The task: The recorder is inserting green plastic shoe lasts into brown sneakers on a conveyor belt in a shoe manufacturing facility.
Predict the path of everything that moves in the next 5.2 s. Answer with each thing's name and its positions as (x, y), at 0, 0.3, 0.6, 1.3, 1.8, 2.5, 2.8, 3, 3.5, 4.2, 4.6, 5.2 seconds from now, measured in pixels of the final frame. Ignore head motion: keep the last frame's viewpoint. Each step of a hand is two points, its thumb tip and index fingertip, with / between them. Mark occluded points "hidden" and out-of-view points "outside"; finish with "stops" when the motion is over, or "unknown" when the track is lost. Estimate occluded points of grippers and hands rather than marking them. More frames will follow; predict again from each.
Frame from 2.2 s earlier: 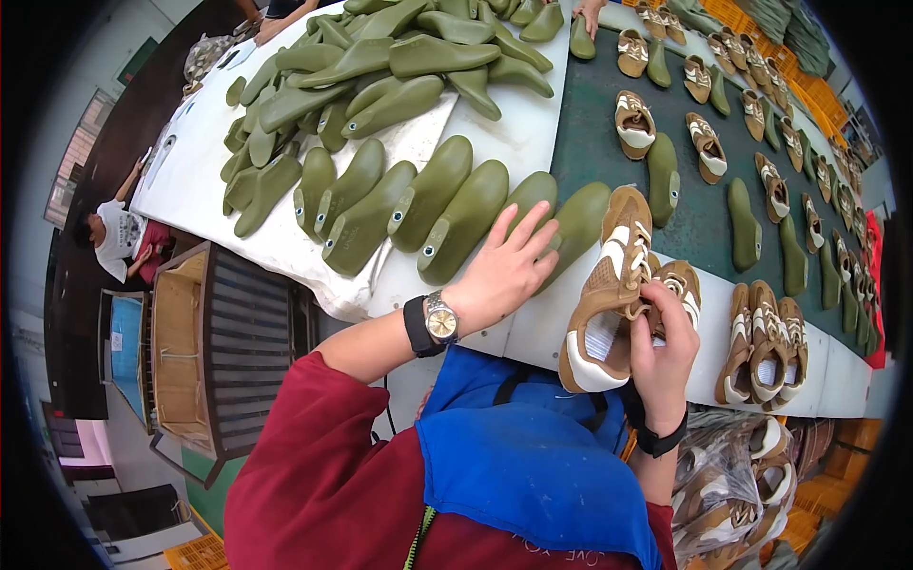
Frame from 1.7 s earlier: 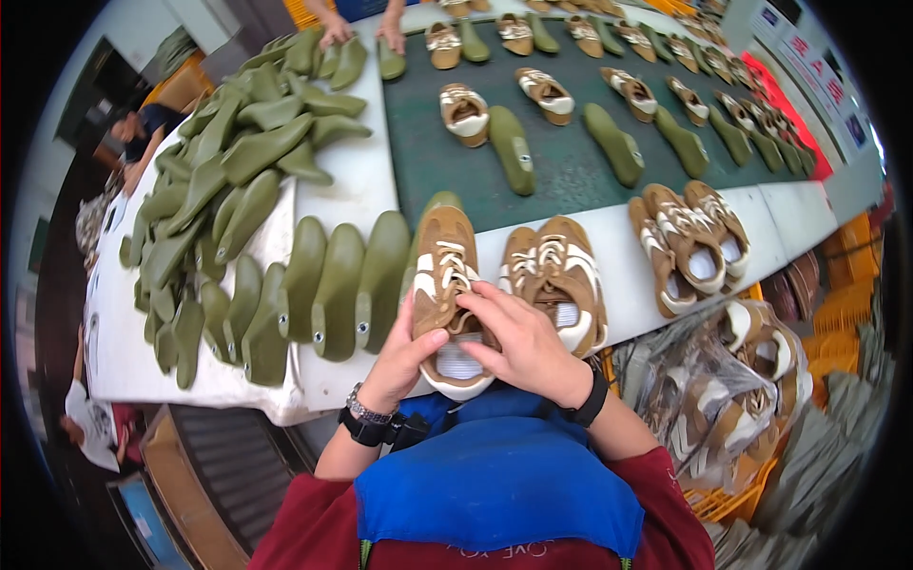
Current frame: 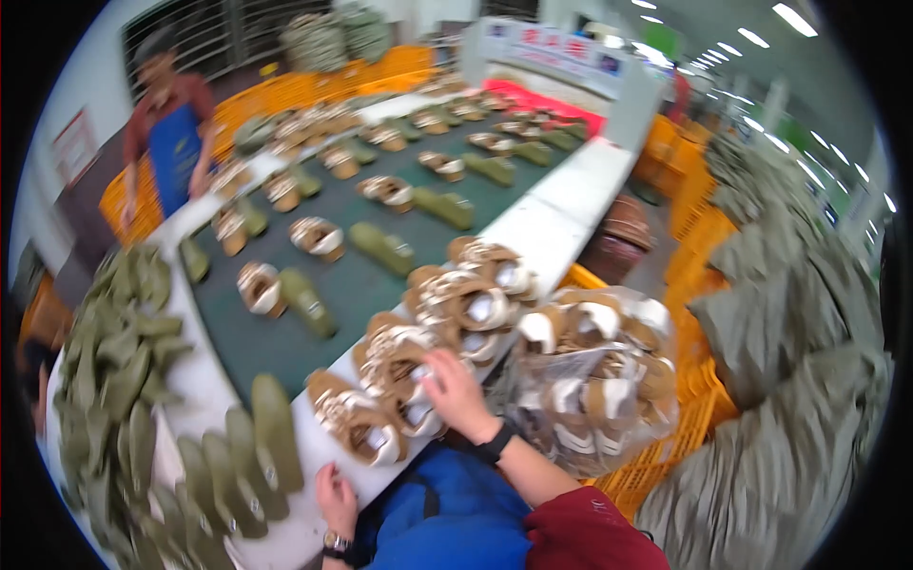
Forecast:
brown sneaker with white stripes: (354, 418) (354, 418) (354, 418) (354, 418) (354, 418) (354, 418) (361, 412) (361, 414) (357, 416) (335, 437) (317, 432) (330, 437)
green plastic shoe last: (275, 427) (275, 427) (275, 427) (258, 359) (259, 345) stops
left hand: (343, 482)/(333, 465) (356, 475)/(344, 458) (293, 481)/(269, 461) (245, 358)/(237, 354) (273, 363)/(248, 340) (352, 435)/(328, 402) (376, 444)/(360, 416) (370, 440)/(353, 415) (342, 428)/(339, 414) (338, 461)/(314, 428) (308, 440)/(295, 421) (315, 446)/(287, 418)
right hand: (424, 379)/(427, 358) (452, 372)/(453, 348) (389, 512)/(377, 503) (377, 497)/(374, 497) (374, 496)/(371, 497) (373, 495)/(369, 494) (375, 493)/(371, 493) (369, 494)/(367, 497) (369, 495)/(366, 493) (367, 502)/(365, 501) (384, 497)/(375, 493) (361, 482)/(359, 464)

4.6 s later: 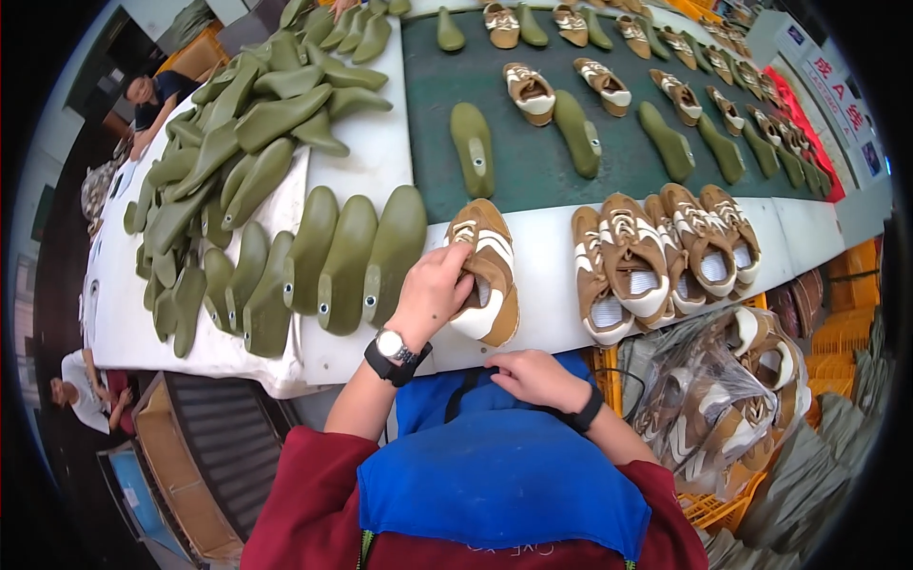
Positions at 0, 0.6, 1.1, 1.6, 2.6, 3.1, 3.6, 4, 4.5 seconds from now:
brown sneaker with white stripes: (482, 271) (493, 285) (476, 278) (385, 117) (423, 102) stops
green plastic shoe last: (395, 252) (395, 252) (395, 252) (395, 252) (395, 252) (395, 252) (455, 240) (450, 238) (472, 240)
green plastic shoe last: (311, 248) (311, 248) (311, 248) (311, 248) (311, 248) (300, 245) (354, 261) stops
green plastic shoe last: (268, 296) (268, 296) (268, 296) (268, 296) (268, 296) (268, 296) (268, 296) (291, 293) (340, 276)
green plastic shoe last: (247, 275) (247, 275) (247, 275) (247, 275) (247, 275) (247, 275) (247, 275) (259, 266) (308, 265)
left hand: (465, 274)/(466, 247) (470, 284)/(460, 238) (466, 353)/(451, 322) (366, 157)/(357, 140) (403, 184)/(404, 154) (323, 278)/(301, 247) (315, 290)/(282, 262) (268, 298)/(249, 291) (271, 278)/(240, 268)
right hand: (496, 374)/(489, 364) (492, 349)/(504, 330) (493, 344)/(498, 317) (507, 329)/(506, 319) (517, 329)/(516, 321) (414, 310)/(404, 268) (436, 279)/(446, 239) (435, 277)/(444, 250) (451, 267)/(462, 244)

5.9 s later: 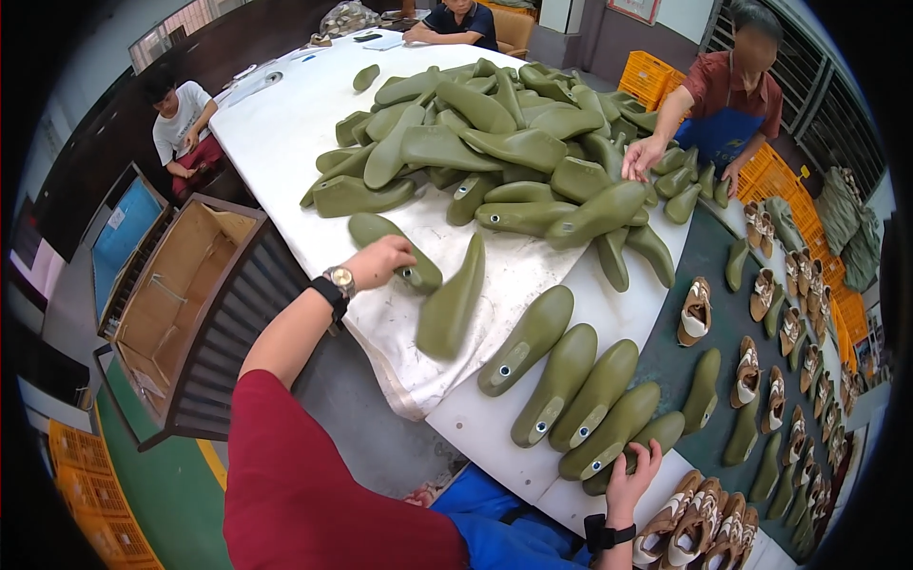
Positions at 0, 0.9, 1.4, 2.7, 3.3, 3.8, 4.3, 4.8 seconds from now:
green plastic shoe last: (395, 252) (461, 299) (462, 302) (430, 277) stops
green plastic shoe last: (364, 197) (364, 197) (364, 197) (372, 193) (464, 297) stops
green plastic shoe last: hidden hidden hidden (349, 164) (349, 164) (356, 170) (344, 208) (404, 291)
left hand: (392, 265)/(412, 263) (446, 334)/(450, 283) (453, 342)/(419, 298) (348, 204)/(335, 185) (426, 290)/(406, 288) (332, 206)/(323, 178) (330, 241)/(317, 230) (344, 271)/(359, 265)
right hand: (621, 460)/(632, 450) (615, 451)/(627, 442) (612, 448)/(627, 436) (626, 466)/(634, 456) (630, 462)/(638, 452) (628, 470)/(637, 460) (628, 463)/(637, 454) (631, 457)/(668, 424)

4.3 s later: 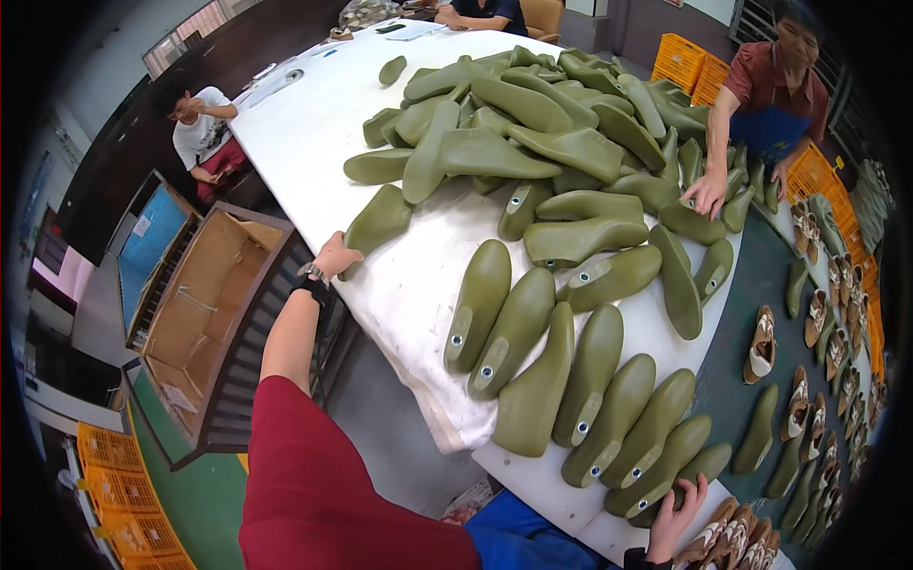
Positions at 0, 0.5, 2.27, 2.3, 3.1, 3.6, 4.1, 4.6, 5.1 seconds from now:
green plastic shoe last: (375, 224) (455, 378) hidden hidden hidden hidden hidden hidden hidden
green plastic shoe last: hidden hidden (730, 307) (729, 308) (736, 314) (716, 321) (710, 330) (715, 340) (715, 340)
green plastic shoe last: hidden hidden (708, 278) (708, 278) (709, 291) (685, 320) stops
green plastic shoe last: hidden hidden (681, 244) (681, 244) (705, 247) (660, 277) (651, 294) stops
brown sneaker with white stripes: (726, 544) (726, 544) (726, 544) (726, 544) (726, 544) (726, 544) (732, 543) (739, 542) (745, 540)
left hand: (361, 256)/(347, 243) (376, 323)/(394, 307) (597, 527)/(630, 486) (585, 535)/(622, 495) (695, 300)/(684, 264) (675, 337)/(644, 319) (646, 379)/(658, 328) (641, 536)/(676, 511) (647, 543)/(682, 525)
right hand: (670, 497)/(680, 487) (676, 500)/(717, 469) (714, 323)/(730, 312) (715, 311)/(734, 299) (717, 328)/(717, 314) (686, 348)/(688, 332) (694, 346)/(726, 317) (723, 559)/(746, 530) (696, 553)/(720, 541)

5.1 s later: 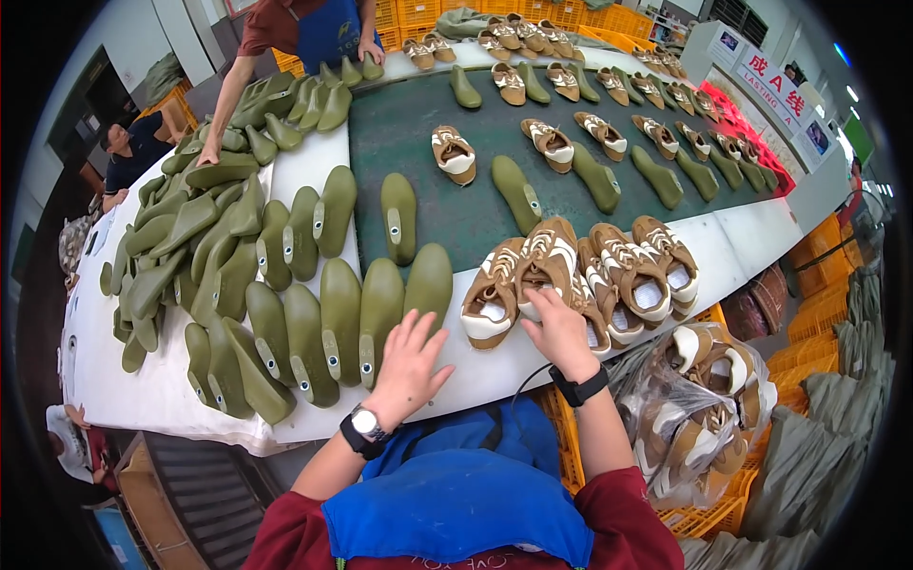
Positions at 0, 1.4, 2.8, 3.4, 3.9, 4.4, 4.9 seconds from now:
brown sneaker with white stripes: (549, 266) (459, 305) (340, 185) (366, 157) (385, 157) stops
brown sneaker with white stripes: (492, 292) (492, 292) (492, 292) (492, 292) (492, 292) (526, 303) (507, 316)
left hand: (446, 370)/(445, 330) (453, 412)/(462, 385) (328, 189)/(327, 185) (365, 180)/(360, 170) (401, 299)/(413, 263) (427, 391)/(426, 360) (427, 395)/(428, 365)
right hand: (526, 324)/(530, 294) (463, 373)/(489, 324) (477, 376)/(478, 359) (477, 384)/(479, 369) (475, 378)/(474, 360) (537, 362)/(541, 349) (597, 344)/(606, 329)

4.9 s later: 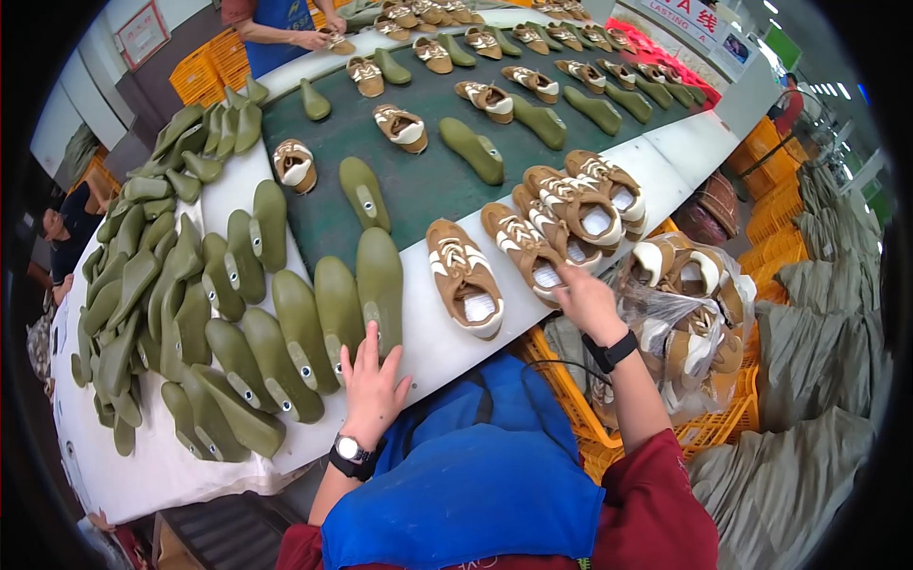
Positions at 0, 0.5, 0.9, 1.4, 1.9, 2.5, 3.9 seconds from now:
brown sneaker with white stripes: (522, 251) (499, 244) stops
brown sneaker with white stripes: (573, 205) (573, 203) (568, 199) (462, 249) (503, 258) stops
brown sneaker with white stripes: (552, 228) (552, 228) (552, 228) (552, 228) (551, 232) (417, 233) (429, 304)
left hand: (406, 381)/(398, 351) (407, 387)/(399, 354) (408, 375)/(399, 342) (492, 314)/(435, 247) (478, 344)/(470, 301) (437, 313)/(364, 248) (414, 325)/(393, 297)
right hand: (559, 284)/(564, 267) (588, 242)/(591, 221) (584, 245)/(586, 241) (494, 331)/(494, 326) (576, 263)/(578, 251) (452, 375)/(442, 351) (447, 326)/(427, 309)

